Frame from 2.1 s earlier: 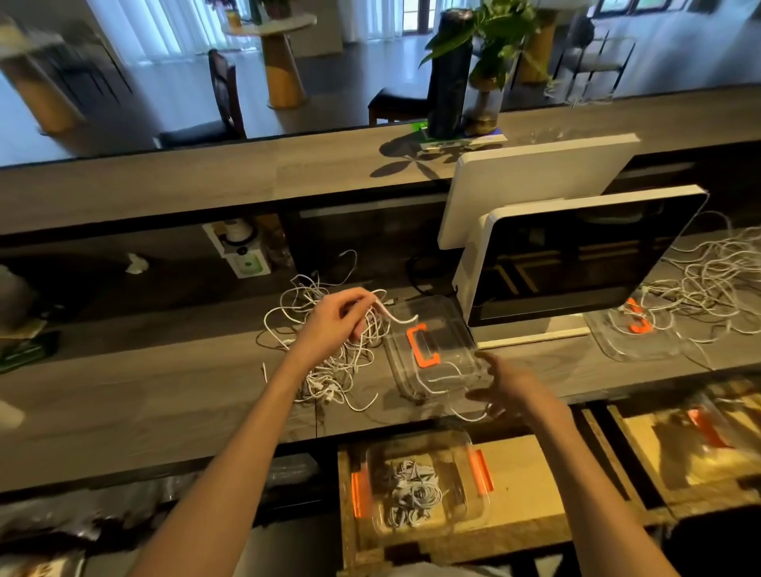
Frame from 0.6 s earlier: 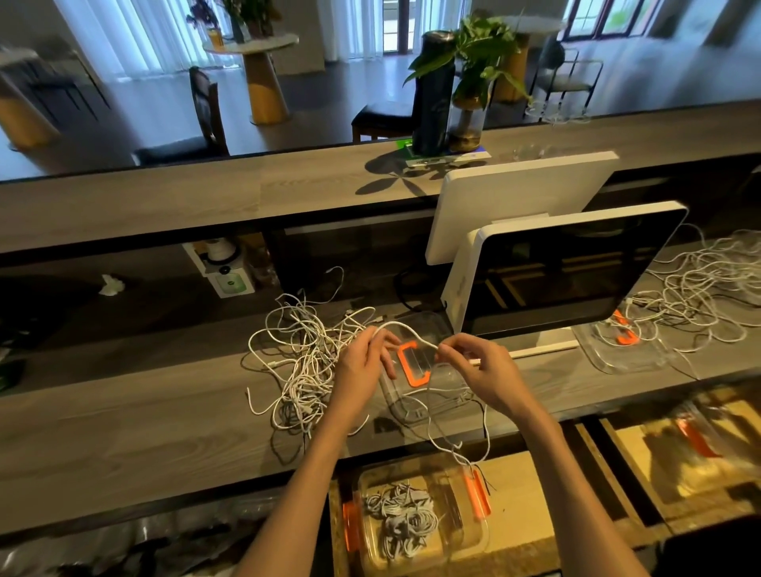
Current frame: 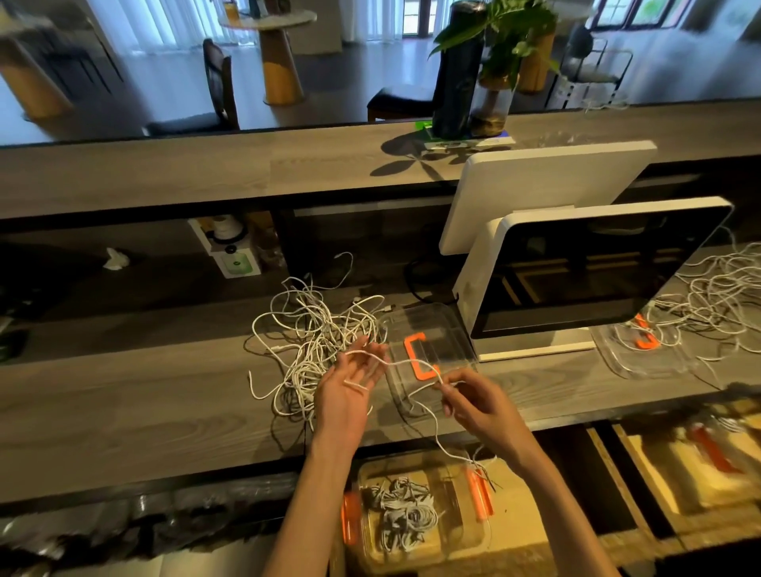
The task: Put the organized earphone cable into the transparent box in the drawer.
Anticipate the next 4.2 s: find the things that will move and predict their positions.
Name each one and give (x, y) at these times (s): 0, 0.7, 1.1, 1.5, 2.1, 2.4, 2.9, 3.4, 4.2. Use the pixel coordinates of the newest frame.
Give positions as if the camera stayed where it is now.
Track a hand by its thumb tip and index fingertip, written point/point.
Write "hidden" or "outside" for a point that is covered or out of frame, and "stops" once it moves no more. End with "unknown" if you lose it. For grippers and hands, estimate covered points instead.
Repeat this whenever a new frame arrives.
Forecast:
white cable: (410, 363) (418, 393) (422, 391) (409, 386) (409, 422) (429, 407) (411, 374) (393, 450) (425, 388)
left hand: (346, 354)/(371, 341) (410, 374)/(433, 409) (408, 384)/(431, 400) (359, 364)/(387, 361) (399, 376)/(416, 397) (435, 386)/(446, 425) (355, 358)/(382, 354) (355, 362)/(374, 376) (410, 381)/(432, 405)
right hand: (442, 391)/(435, 389) (428, 396)/(425, 395) (443, 396)/(440, 392) (456, 407)/(452, 399) (423, 420)/(414, 403) (436, 396)/(441, 386) (469, 388)/(464, 385) (422, 454)/(409, 448) (456, 394)/(451, 387)

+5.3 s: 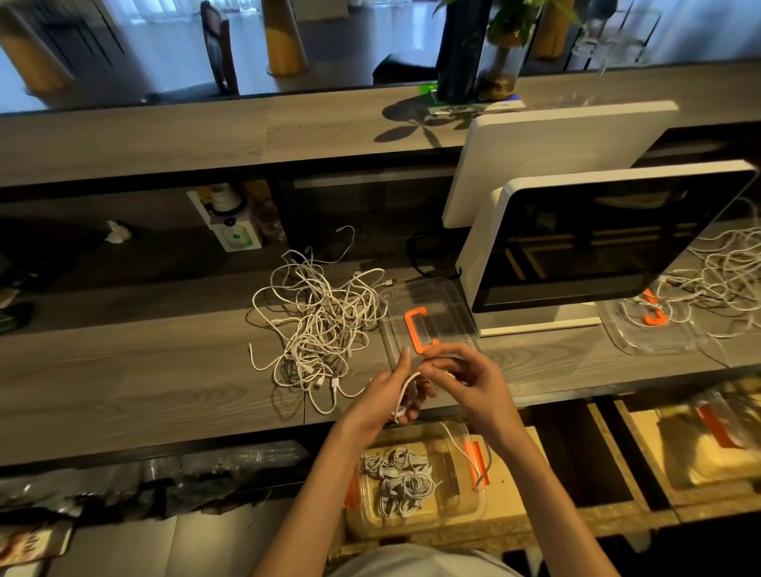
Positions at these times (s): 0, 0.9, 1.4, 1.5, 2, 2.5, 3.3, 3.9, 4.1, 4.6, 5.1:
white cable: (408, 390) (356, 363) (398, 394) (405, 396) (402, 364) (363, 363) (409, 393) (373, 357) (361, 370) (383, 392) (409, 396)
left hand: (410, 347)/(433, 387) (325, 333)/(357, 332) (400, 349)/(418, 377) (410, 350)/(434, 387) (409, 348)/(424, 368) (337, 329)/(368, 326) (411, 345)/(436, 397) (358, 335)/(382, 340) (341, 334)/(369, 332) (375, 341)/(396, 362) (428, 366)/(439, 399)
right hand: (427, 374)/(427, 356) (442, 388)/(439, 381) (420, 385)/(411, 370) (423, 375)/(421, 362) (457, 363)/(454, 362) (440, 391)/(438, 387) (430, 375)/(432, 361) (454, 384)/(451, 373) (447, 386)/(443, 374) (410, 403)/(404, 397) (436, 371)/(432, 366)

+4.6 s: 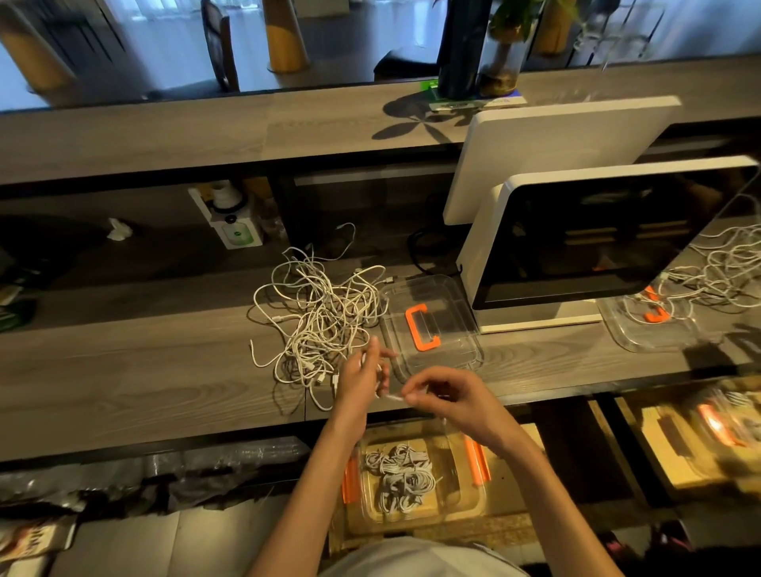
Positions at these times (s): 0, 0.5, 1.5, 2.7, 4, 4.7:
white cable: (383, 388) (409, 392) (355, 375) (401, 386) (383, 387) (379, 386)
left hand: (375, 338)/(396, 358) (428, 362)/(439, 395) (334, 333)/(361, 338) (402, 364)/(419, 371) (374, 372)/(383, 361) (384, 364)/(404, 374)
right hand: (410, 399)/(404, 393) (435, 367)/(432, 363) (429, 395)/(425, 410) (427, 365)/(427, 367) (415, 388)/(414, 395) (420, 399)/(422, 408)

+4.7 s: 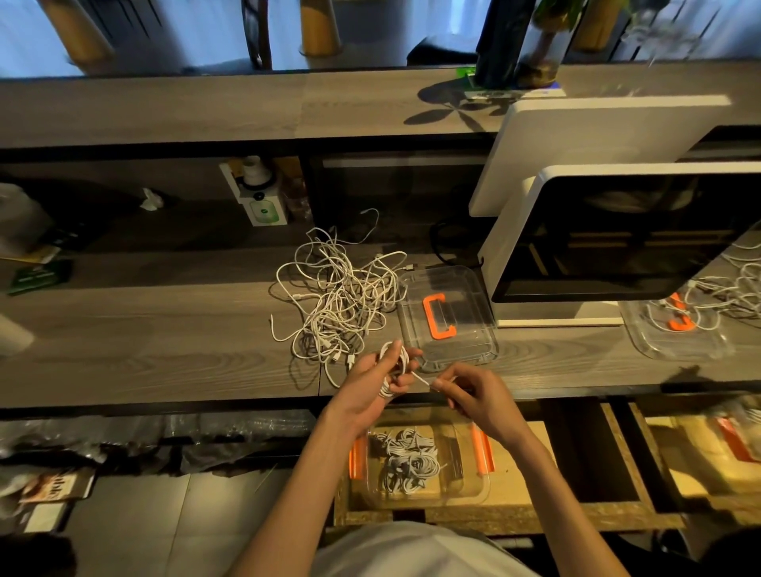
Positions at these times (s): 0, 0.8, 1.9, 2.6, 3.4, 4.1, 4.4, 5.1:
white cable: (395, 366) (411, 371) (420, 358) (400, 354) (396, 354) (390, 354) (410, 361) (420, 351)
left hand: (401, 346)/(420, 357) (412, 336)/(420, 368) (451, 374)/(435, 354) (402, 328)/(417, 336) (396, 331)/(410, 345) (387, 335)/(399, 350) (403, 319)/(417, 357) (412, 365)/(414, 352)
right hand: (435, 382)/(435, 391) (429, 375)/(419, 382) (430, 355)/(424, 347) (424, 358)/(423, 358) (424, 352)/(423, 354) (500, 323)/(490, 328) (431, 371)/(425, 333) (484, 390)/(479, 358)

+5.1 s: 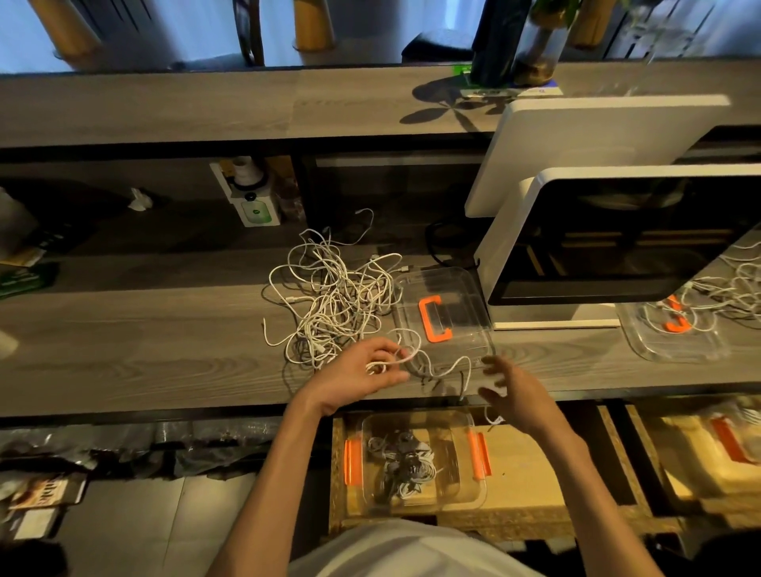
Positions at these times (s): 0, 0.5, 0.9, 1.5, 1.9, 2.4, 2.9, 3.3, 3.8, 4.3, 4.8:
white cable: (416, 357) (402, 331) (401, 340) (416, 361) (421, 351) (430, 372) (412, 394) (407, 400) (422, 386) (396, 357) (382, 383)
left hand: (408, 372)/(410, 358) (377, 327)/(388, 348) (358, 322)/(371, 311) (405, 345)/(404, 350) (408, 366)/(414, 377) (409, 370)/(427, 370) (390, 354)/(406, 368) (374, 348)/(394, 363) (441, 379)/(445, 409) (360, 333)/(385, 327) (342, 339)/(364, 329)
right hand: (481, 395)/(476, 362) (453, 349)/(436, 341) (447, 378)/(430, 367) (430, 366)/(423, 377) (450, 353)/(443, 360) (452, 375)/(446, 376) (440, 407)/(436, 405) (432, 421)/(428, 416) (439, 383)/(443, 373) (448, 383)/(445, 381) (418, 429)/(416, 428)

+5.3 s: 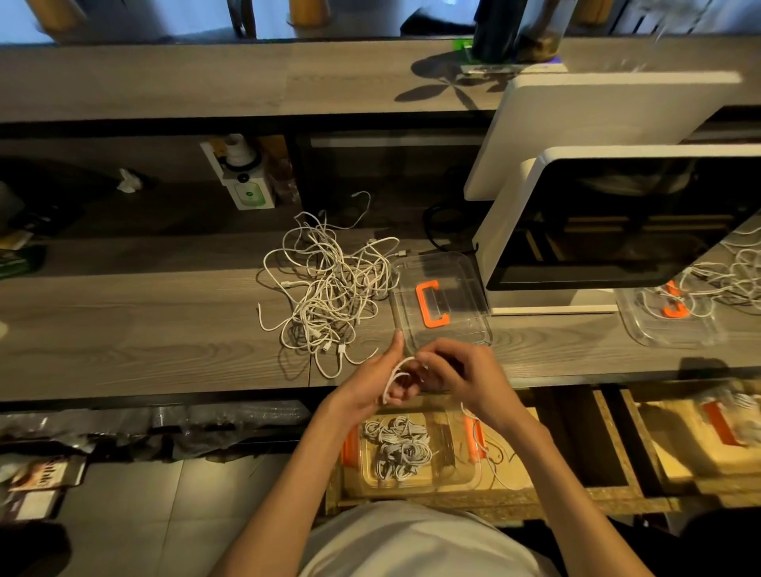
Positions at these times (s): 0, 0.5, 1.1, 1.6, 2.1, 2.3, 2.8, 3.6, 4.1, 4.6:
white cable: (398, 374) (419, 368) (395, 339) (381, 389) (419, 365) (410, 353) (377, 344) (412, 385) (388, 347) (378, 370)
left hand: (404, 331)/(423, 373) (425, 351)/(442, 371) (377, 329)/(392, 323) (380, 331)/(399, 341) (441, 364)/(442, 397) (405, 341)/(425, 359) (355, 321)/(367, 312) (417, 334)/(442, 388) (387, 327)/(405, 330) (356, 320)/(380, 320)
right hand: (419, 356)/(413, 364) (441, 353)/(438, 359) (460, 362)/(453, 360) (408, 411)/(399, 412) (433, 349)/(428, 345) (451, 354)/(447, 355) (451, 381)/(444, 377) (433, 347)/(425, 346) (461, 359)/(454, 362) (428, 402)/(424, 402)

